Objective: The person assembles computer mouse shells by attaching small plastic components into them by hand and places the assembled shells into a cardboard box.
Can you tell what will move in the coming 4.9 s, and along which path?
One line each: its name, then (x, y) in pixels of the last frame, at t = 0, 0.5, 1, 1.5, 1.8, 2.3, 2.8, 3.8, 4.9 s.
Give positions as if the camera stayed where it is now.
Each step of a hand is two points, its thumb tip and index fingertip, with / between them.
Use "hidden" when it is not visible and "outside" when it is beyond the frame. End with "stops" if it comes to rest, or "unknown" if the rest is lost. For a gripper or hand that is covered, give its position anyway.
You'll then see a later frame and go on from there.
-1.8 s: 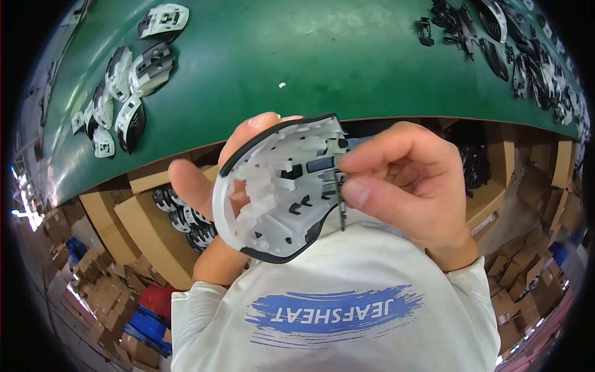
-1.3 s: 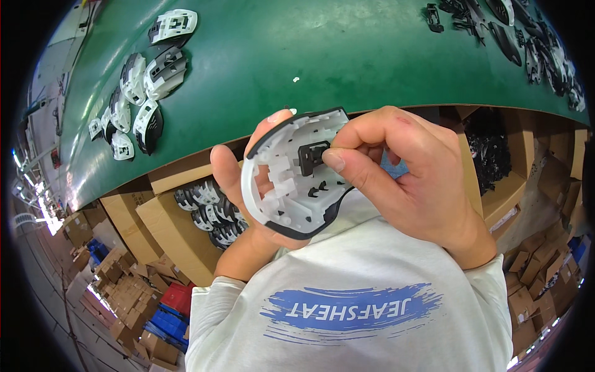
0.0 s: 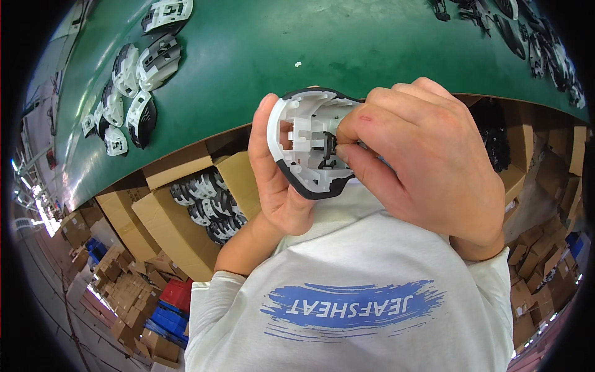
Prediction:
white and black mouse shell: (314, 142) (335, 159) (335, 166) (320, 147) (330, 139) (350, 134) (347, 122) (346, 133) (353, 139)
small black plastic insert: (330, 151) (345, 161) (344, 169) (338, 136) (341, 116) (341, 103) (359, 119) (349, 128) (349, 138)
left hand: (307, 193)/(253, 98) (338, 208)/(254, 102) (344, 211)/(295, 106) (364, 185)/(267, 145) (373, 173)/(293, 137) (309, 118)/(343, 88) (302, 112)/(335, 75) (298, 114)/(340, 85) (347, 169)/(335, 92)
right hand: (362, 149)/(362, 140) (372, 151)/(365, 138) (372, 155)/(374, 147) (367, 151)/(357, 117) (365, 118)/(359, 94) (368, 108)/(363, 81) (373, 111)/(374, 99) (361, 121)/(366, 116) (378, 144)/(376, 135)

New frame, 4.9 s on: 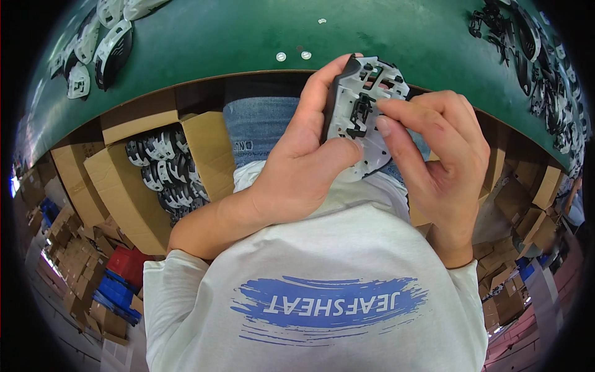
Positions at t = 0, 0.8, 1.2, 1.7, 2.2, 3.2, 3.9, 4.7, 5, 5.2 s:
white and black mouse shell: (364, 116) (364, 113) (375, 113) (383, 105) (170, 171) hidden hidden hidden hidden hidden
small black plastic insert: (361, 114) (358, 116) (368, 116) (375, 100) hidden hidden hidden hidden hidden hidden
white and black mouse shell: hidden hidden hidden hidden hidden hidden hidden (342, 32) (351, 41) (337, 65)
small black plastic insert: (475, 23) (475, 23) (475, 23) (475, 23) (475, 23) (475, 23) (478, 42) (374, 55) (381, 57) (387, 91)
left hand: (352, 148)/(354, 62) (339, 133)/(342, 60) (341, 141)/(342, 72) (338, 112)/(325, 39) (169, 178)/(162, 161) (73, 71)/(61, 62) unknown
right hand: (389, 129)/(393, 119) (358, 131)/(371, 51) (362, 139)/(379, 56) (376, 135)/(391, 33) (344, 82)/(320, 13) outside (468, 34)/(475, 23) (390, 54)/(397, 52) (384, 59)/(403, 56) (391, 75)/(414, 73)

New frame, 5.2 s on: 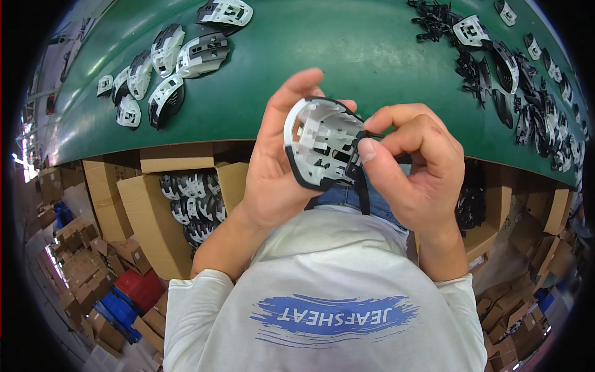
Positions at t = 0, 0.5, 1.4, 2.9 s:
white and black mouse shell: (325, 143) (324, 149) (344, 168) (356, 152)
small black plastic insert: (357, 156) (336, 147) (350, 165) (362, 150)
left hand: (338, 176)/(308, 74) (350, 182)/(297, 111) (356, 186)/(352, 152) (338, 143)/(350, 115)
right hand: (359, 146)/(373, 143) (348, 145)/(361, 135) (366, 163)/(369, 153) (377, 154)/(388, 150)

